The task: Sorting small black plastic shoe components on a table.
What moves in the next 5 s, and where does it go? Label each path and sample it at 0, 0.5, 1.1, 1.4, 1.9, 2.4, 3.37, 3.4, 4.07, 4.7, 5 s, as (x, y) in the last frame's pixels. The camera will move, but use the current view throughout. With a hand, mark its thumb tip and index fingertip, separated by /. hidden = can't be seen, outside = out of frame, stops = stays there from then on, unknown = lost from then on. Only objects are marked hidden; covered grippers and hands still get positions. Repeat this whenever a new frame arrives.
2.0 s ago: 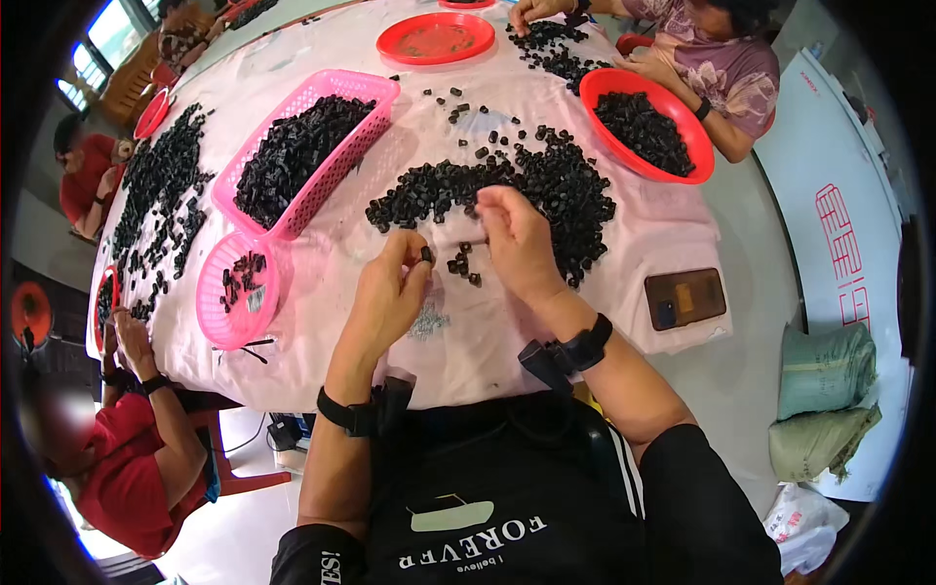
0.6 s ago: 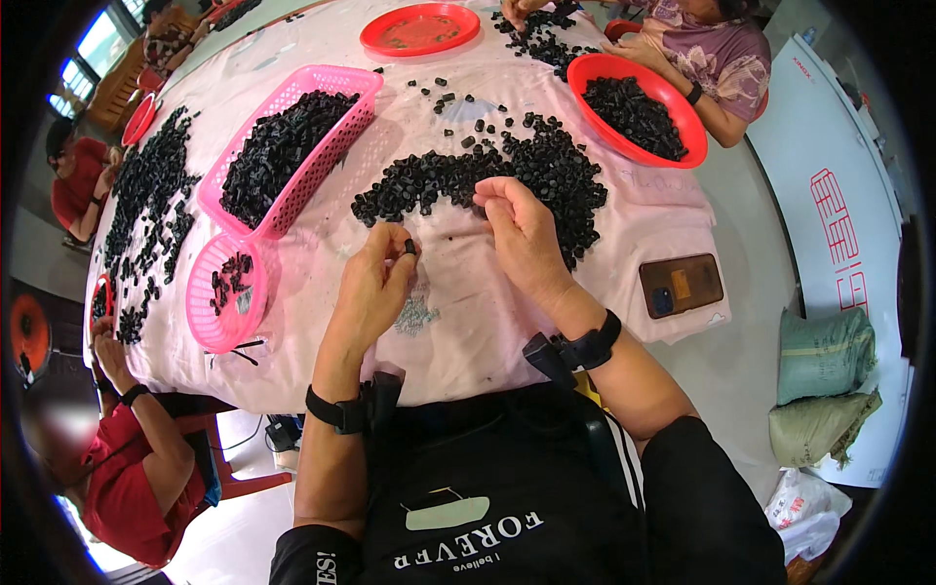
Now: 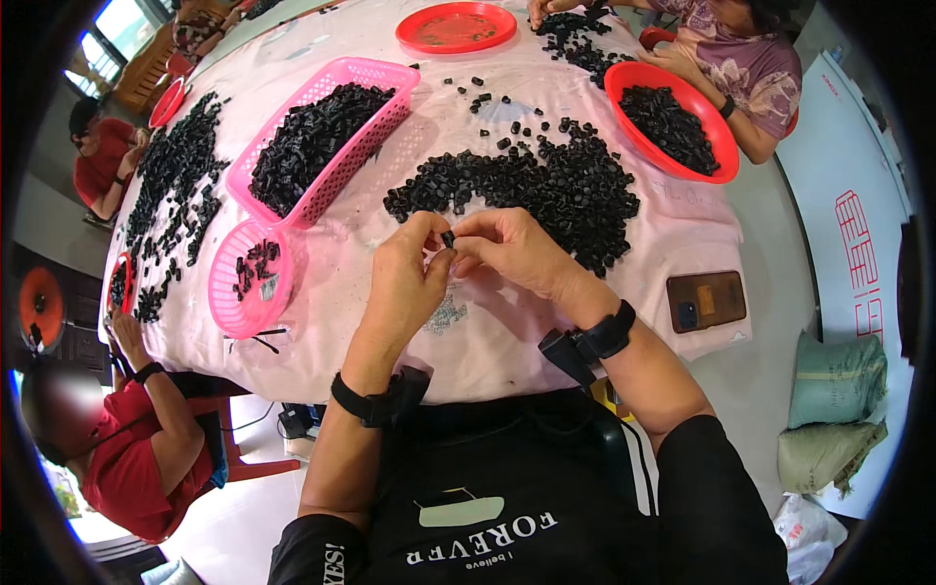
small black plastic shell piece: (448, 238) (471, 218) (467, 220) (465, 224) (469, 222) (463, 226) (454, 237) (456, 236) (478, 208) (492, 199) (476, 210)
small black plastic insert: hidden hidden hidden hidden hidden (447, 246) (447, 246) (447, 246) (447, 246) (459, 228) (460, 227)
left hand: (446, 254)/(443, 233) (398, 234)/(398, 224) (391, 228)/(401, 215) (390, 226)/(397, 210) (397, 229)/(402, 221) (400, 233)/(404, 230) (416, 235)/(407, 230) (415, 234)/(407, 230) (429, 237)/(436, 242) (447, 229)/(453, 230) (449, 228)/(453, 226)
right hand: (454, 242)/(448, 242) (470, 221)/(465, 223) (464, 227)/(455, 229) (464, 232)/(459, 235) (468, 226)/(464, 237) (464, 229)/(459, 240) (455, 248)/(450, 250) (456, 246)/(451, 249) (475, 212)/(466, 221) (489, 201)/(483, 212) (476, 212)/(470, 218)

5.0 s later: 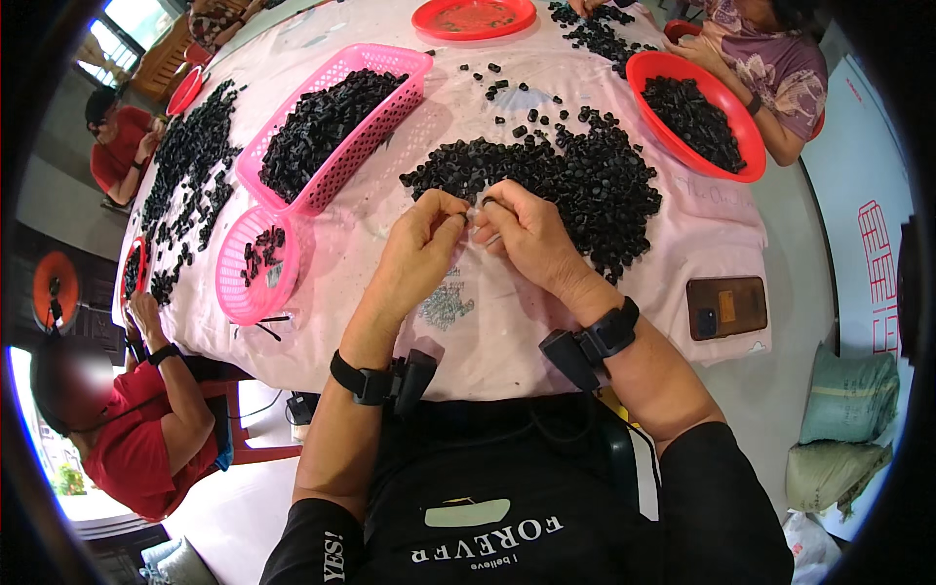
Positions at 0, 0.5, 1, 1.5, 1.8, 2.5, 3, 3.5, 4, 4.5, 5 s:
small black plastic shell piece: (488, 200) (469, 222) (472, 222) (470, 222) (469, 224) (467, 233) (468, 226) (463, 231) (464, 227) (465, 218) (468, 219)
small black plastic insert: (462, 216) (427, 228) (441, 247) hidden hidden hidden (439, 244) stops
left hand: (459, 218)/(463, 216) (426, 232)/(429, 232) (436, 269)/(441, 260) (448, 275)/(445, 268) (436, 269)/(435, 259) (452, 251)/(451, 242) (418, 244)/(421, 234) (443, 231)/(445, 218) (451, 223)/(451, 216) (440, 225)/(446, 216) (433, 250)/(439, 236)
right hand: (489, 202)/(482, 208) (470, 230)/(462, 228) (472, 230)/(465, 227) (469, 230)/(465, 230) (468, 235)/(465, 230) (464, 249)/(467, 233) (467, 241)/(468, 227) (466, 243)/(459, 231) (466, 240)/(458, 231) (467, 230)/(462, 227) (470, 228)/(464, 222)

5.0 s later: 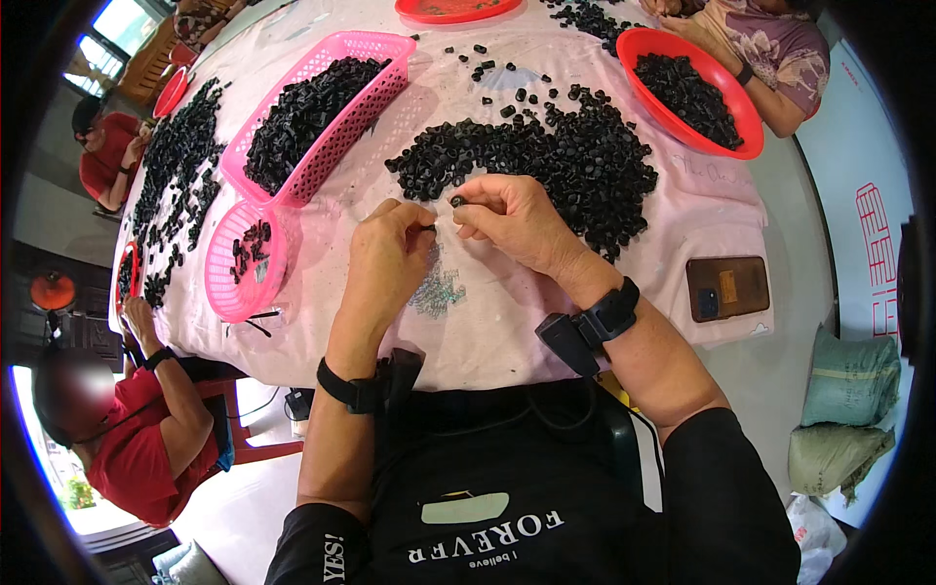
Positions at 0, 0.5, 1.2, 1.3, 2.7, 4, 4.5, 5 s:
small black plastic insert: (431, 227) (422, 216) (448, 201) (448, 200) hidden hidden hidden hidden
left hand: (423, 235)/(428, 221) (415, 211)/(418, 210) (440, 194)/(443, 190) (439, 194)/(442, 190) (472, 225)/(459, 189) (462, 223)/(449, 188) (467, 224)/(457, 189) (470, 225)/(454, 191)
right hand: (459, 211)/(454, 205) (455, 216)/(451, 205) (454, 218)/(451, 213) (455, 217)/(451, 212) (463, 192)/(456, 212) (459, 200)/(451, 219) (464, 202)/(459, 221) (463, 201)/(459, 225)

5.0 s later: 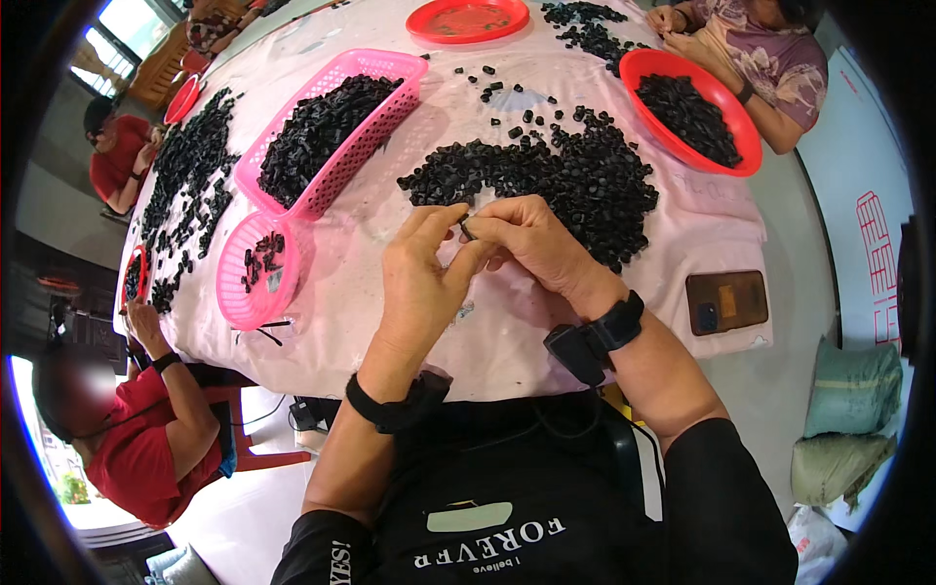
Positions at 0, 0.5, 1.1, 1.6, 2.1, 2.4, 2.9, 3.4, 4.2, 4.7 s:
handful of small black plastic pieces: hidden hidden hidden hidden (535, 207) (505, 224) (440, 231) stops
left hand: (480, 243)/(464, 210) (465, 249)/(455, 226) (397, 199)/(400, 181) (459, 212)/(477, 202) (510, 218)/(546, 199) (482, 242)/(510, 222) (425, 248)/(441, 223) (400, 253)/(402, 232) (421, 257)/(426, 244) (397, 215)/(406, 197)
right hand: (473, 219)/(468, 242) (475, 225)/(468, 250) (463, 272)/(459, 276) (463, 288)/(455, 286) (466, 302)/(463, 306) (468, 306)/(468, 308) (485, 202)/(478, 235) (471, 234)/(470, 244) (464, 276)/(455, 281) (464, 277)/(462, 280)

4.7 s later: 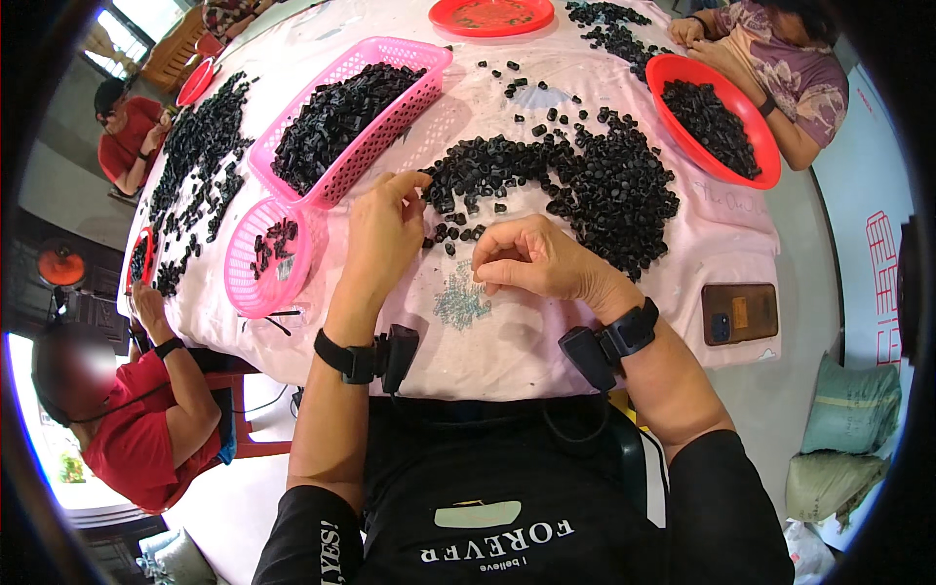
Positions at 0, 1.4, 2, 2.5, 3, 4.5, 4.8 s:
small black plastic shell piece: hidden (479, 227) (482, 218) (495, 201) (507, 187) (475, 233) (474, 234)
left hand: (414, 207)/(423, 189) (433, 236)/(436, 229) (441, 249)/(447, 241) (461, 252)/(454, 249) (446, 246)/(439, 236) (451, 256)/(453, 247) (459, 235)/(462, 224)
right hand: (481, 274)/(479, 277) (485, 232)/(478, 232) (486, 227)/(472, 219) (499, 208)/(481, 199) (510, 195)/(493, 189) (481, 233)/(469, 240) (481, 234)/(469, 241)

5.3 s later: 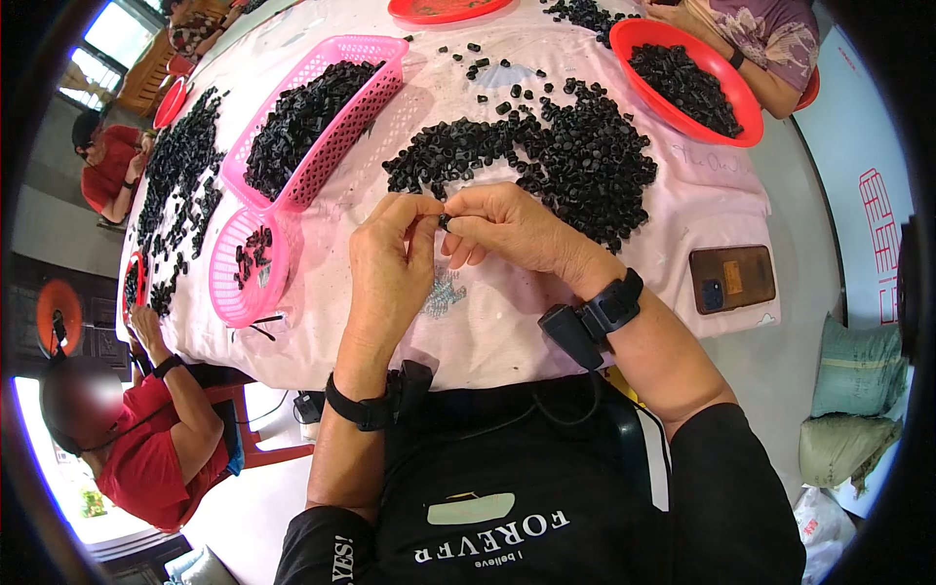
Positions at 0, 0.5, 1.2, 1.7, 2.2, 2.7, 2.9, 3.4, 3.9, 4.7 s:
small black plastic insert: hidden hidden (416, 244) (421, 240) (437, 213) hidden hidden hidden hidden hidden
left hand: (431, 218)/(434, 207) (435, 217)/(431, 221) (398, 224)/(399, 217) (412, 246)/(417, 234) (429, 217)/(438, 204) (433, 216)/(438, 207) (428, 216)/(432, 210) (430, 215)/(433, 210) (438, 206)/(437, 204) (462, 228)/(454, 192)
right hand: (452, 224)/(441, 229) (450, 223)/(442, 231) (451, 223)/(440, 225) (453, 218)/(441, 224) (451, 215)/(444, 224) (452, 216)/(444, 224) (451, 216)/(443, 227) (450, 217)/(442, 226) (449, 218)/(447, 233) (454, 204)/(451, 223)

